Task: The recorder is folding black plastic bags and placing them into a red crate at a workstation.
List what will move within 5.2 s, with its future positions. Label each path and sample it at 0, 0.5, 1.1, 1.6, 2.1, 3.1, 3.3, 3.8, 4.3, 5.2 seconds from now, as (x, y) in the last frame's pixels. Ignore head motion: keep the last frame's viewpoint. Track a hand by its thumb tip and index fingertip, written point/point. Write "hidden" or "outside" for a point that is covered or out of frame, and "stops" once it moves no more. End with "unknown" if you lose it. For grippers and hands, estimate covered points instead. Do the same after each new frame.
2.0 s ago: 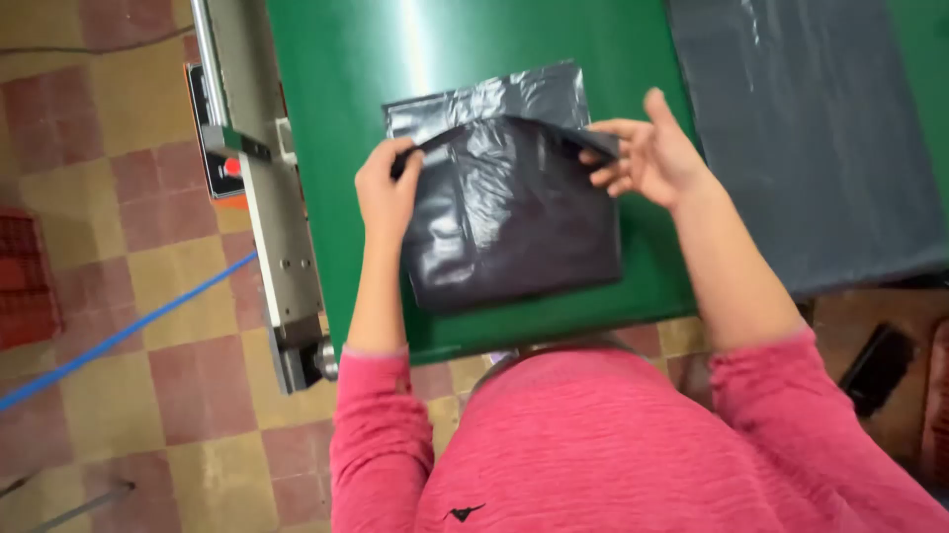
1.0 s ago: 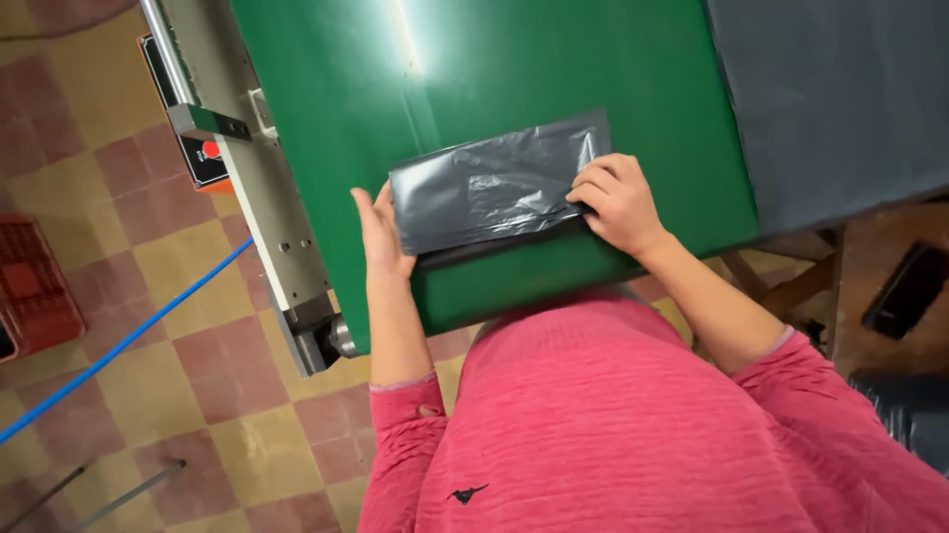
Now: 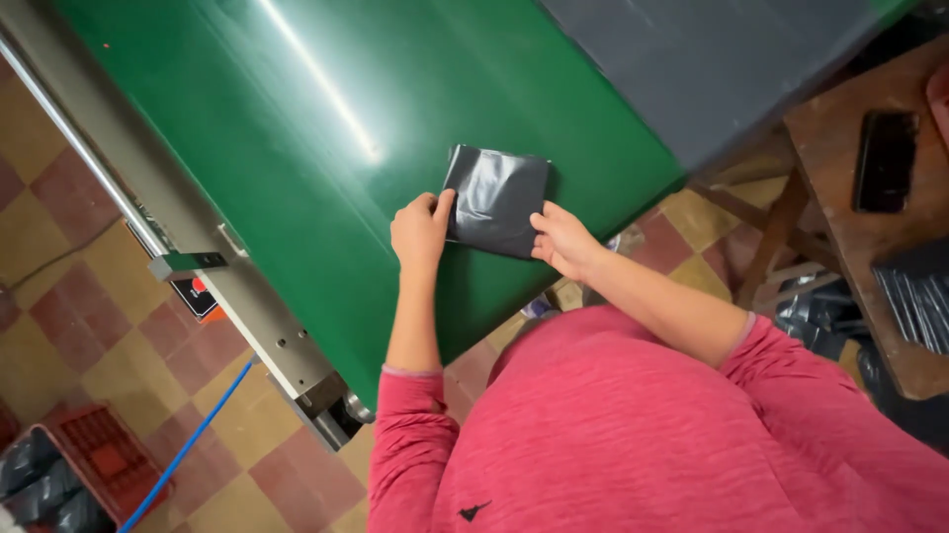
black plastic bag: (497, 200) (471, 203) (471, 203) (471, 203) (471, 203) (471, 203) (471, 203) (471, 203) (590, 193) outside
black plastic bag: (712, 59) (712, 59) outside (603, 13) (616, 22) (677, 28) (692, 18) (639, 81) (597, 177) outside
left hand: (450, 190)/(436, 207) (684, 194)/(719, 158) (643, 25)/(635, 34) outside (498, 15)/(546, 5) outside/(626, 22) outside (615, 91)/(584, 89) (587, 159)/(551, 124) outside
right hand: (531, 214)/(519, 206) (786, 144)/(726, 139) outside outside outside (713, 60)/(697, 55) (736, 14)/(712, 12) (682, 63)/(666, 14) (629, 180)/(645, 145) outside

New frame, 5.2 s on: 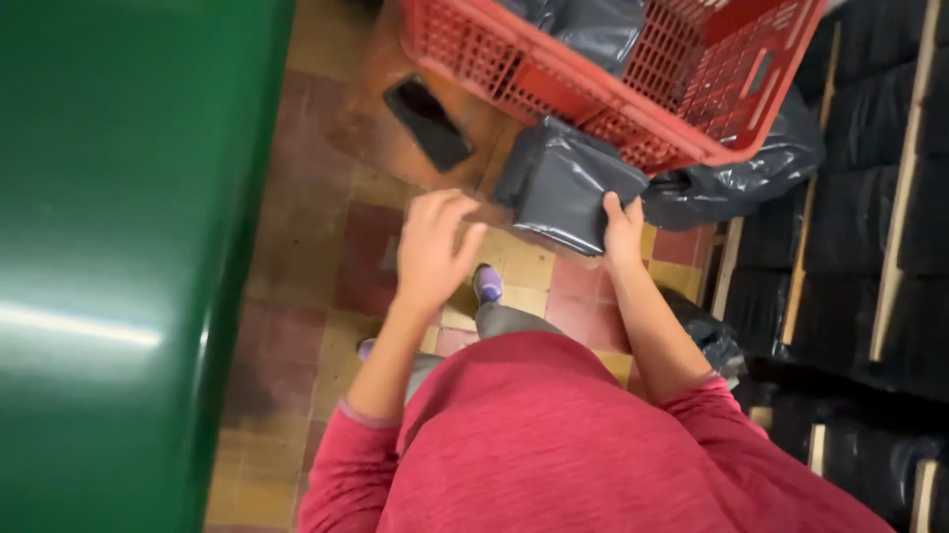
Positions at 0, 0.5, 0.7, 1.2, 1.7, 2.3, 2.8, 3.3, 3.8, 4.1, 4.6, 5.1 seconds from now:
black plastic bag: (571, 192) (570, 160) (555, 158) hidden hidden hidden hidden hidden hidden hidden hidden hidden
black plastic bag: (575, 188) (567, 161) (564, 162) (564, 162) (564, 162) (564, 162) (564, 162) hidden hidden hidden hidden hidden
left hand: (482, 225)/(472, 203) (559, 178)/(550, 137) (539, 188)/(517, 143) (195, 471)/(143, 481) outside outside outside outside outside outside outside outside
right hand: (608, 187)/(616, 167) (583, 166)/(615, 154) (602, 172)/(617, 171) (313, 374)/(302, 364) (221, 393)/(229, 411) (203, 421)/(202, 406) (184, 432)/(177, 412) (146, 488)/(103, 476) outside outside outside (66, 446)/(45, 461)

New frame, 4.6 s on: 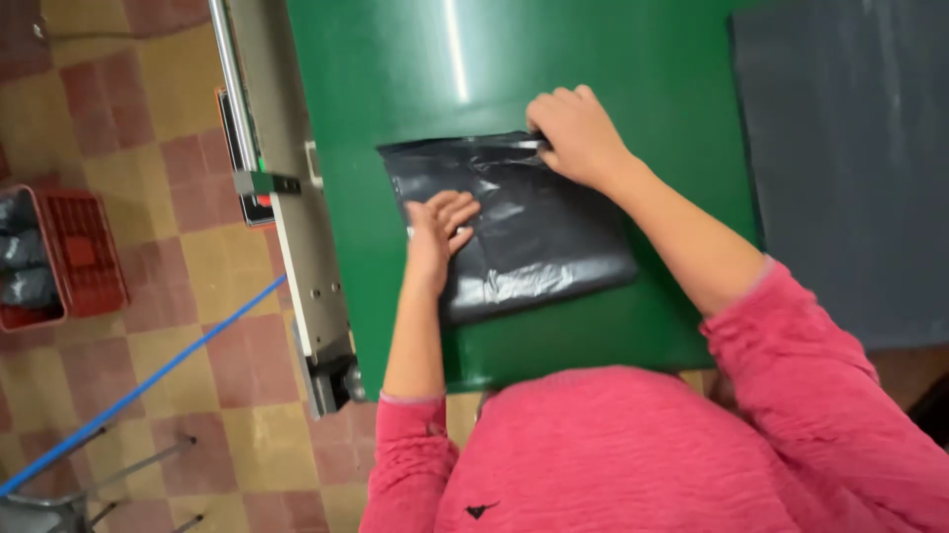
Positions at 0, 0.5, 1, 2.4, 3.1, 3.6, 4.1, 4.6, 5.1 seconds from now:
black plastic bag: (516, 225) (503, 308) (551, 320) (566, 275) stops
black plastic bag: (848, 170) (848, 170) (848, 170) (848, 170) (887, 127) (836, 120) (863, 160) (911, 183) (940, 190)
left hand: (426, 202)/(457, 197) (449, 329)/(402, 287) (486, 360)/(482, 357) (720, 390)/(774, 353) (826, 103)/(825, 89) (790, 81)/(761, 47) (711, 148)/(736, 148) (810, 259)/(793, 247) (918, 155)/(895, 128)
right hand: (541, 151)/(539, 133) (588, 306)/(577, 301) (512, 384)/(498, 344) (810, 352)/(763, 332) outside (872, 27)/outside outside (824, 269)/(834, 234) (926, 229)/(916, 213)

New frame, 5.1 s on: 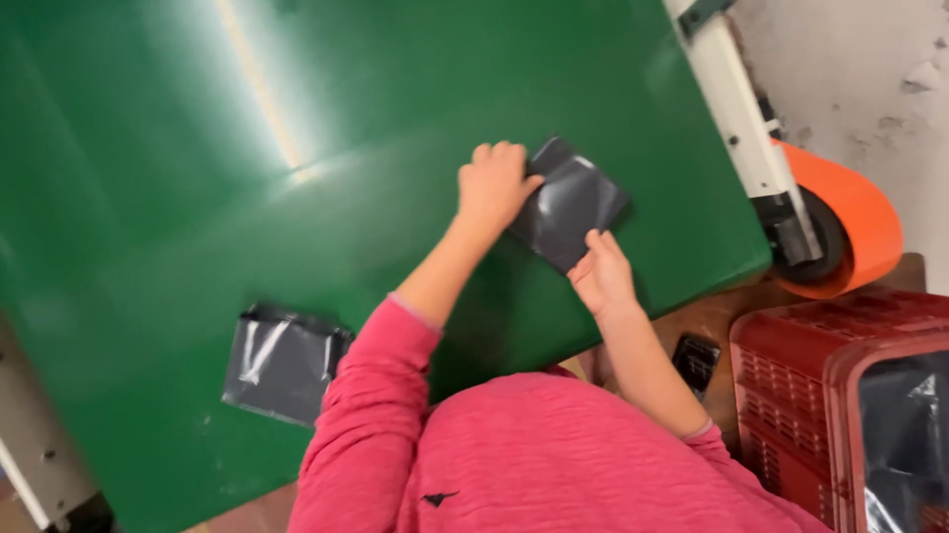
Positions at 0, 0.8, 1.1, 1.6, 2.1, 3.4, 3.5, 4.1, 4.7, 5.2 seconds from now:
black plastic bag: (282, 364) (314, 362) (367, 383) (658, 504) (716, 501) hidden hidden hidden hidden hidden
black plastic bag: (566, 204) (287, 378) (345, 407) (666, 516) (723, 507) outside outside hidden hidden hidden
black plastic bag: hidden hidden hidden hidden hidden (214, 382) (204, 394) (192, 370) (249, 277) (226, 334)
left hand: (540, 180)/(516, 162) (290, 337)/(254, 335) (357, 350)/(333, 345) (545, 532)/(547, 513) (562, 530)/(559, 504) (270, 501)/(266, 493) (278, 505)/(262, 491) (118, 503)/(97, 503) (98, 262)/(58, 254) (65, 355)/(151, 316)
right hand: (589, 231)/(578, 219) (339, 350)/(352, 329) (383, 371)/(402, 330) (687, 531)/(688, 525) (748, 530)/(771, 531) (351, 428)/(370, 401) (321, 452)/(331, 416) (351, 350)/(325, 378) (237, 187)/(219, 144) (259, 343)/(230, 341)

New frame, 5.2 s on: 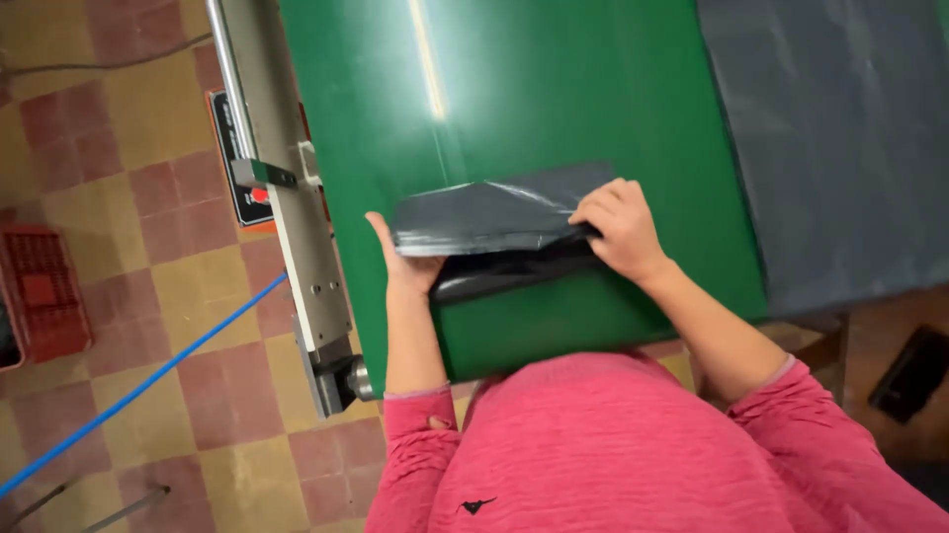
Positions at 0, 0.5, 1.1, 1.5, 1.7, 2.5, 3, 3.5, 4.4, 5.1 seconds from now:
black plastic bag: (504, 230) (517, 231) (577, 236) (566, 233) (554, 244) stops
black plastic bag: (833, 148) (833, 148) (833, 148) (833, 148) (815, 150) (785, 135) (766, 150) (782, 180) (824, 200) (688, 238)
left hand: (369, 215)/(436, 199) (465, 305)/(461, 289) (552, 221)/(535, 224) (675, 294)/(687, 251) (754, 330)/(815, 325) (748, 61)/(731, 54) (727, 72)/(704, 70) (654, 126)/(705, 141) (828, 143)/(781, 181) (677, 236)/(643, 225)
right hand: (591, 230)/(580, 219) (540, 306)/(519, 266) (616, 272)/(605, 262) (734, 334)/(716, 339) (829, 315)/(799, 297) (947, 70)/outside (853, 67)/(858, 47) (901, 209)/(904, 203) (853, 241)/(841, 228) (707, 259)/(717, 223)

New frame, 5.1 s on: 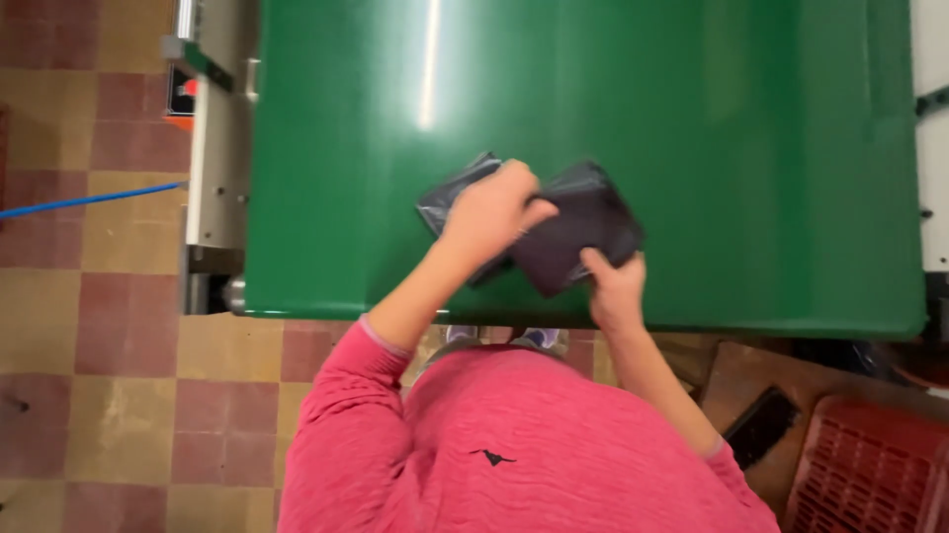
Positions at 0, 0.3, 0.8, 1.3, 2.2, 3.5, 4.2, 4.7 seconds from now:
black plastic bag: (452, 200) (484, 229) (511, 245) (696, 522) outside hidden hidden hidden
black plastic bag: (575, 230) (487, 218) (515, 240) (705, 529) outside outside hidden hidden
black plastic bag: hidden hidden hidden hidden (797, 143) (385, 222) (423, 166) (439, 150)
left hand: (553, 211)/(528, 195) (472, 187)/(447, 164) (511, 215)/(507, 193) (695, 483)/(702, 434) outside/(764, 532) (371, 348)/(372, 332) (332, 139)/(324, 129) (362, 65)/(349, 54)
right hand: (587, 253)/(605, 225) (498, 234)/(520, 213) (540, 246)/(600, 201) outside outside (467, 313)/(490, 295) (558, 130)/(512, 152) (478, 77)/(484, 28)

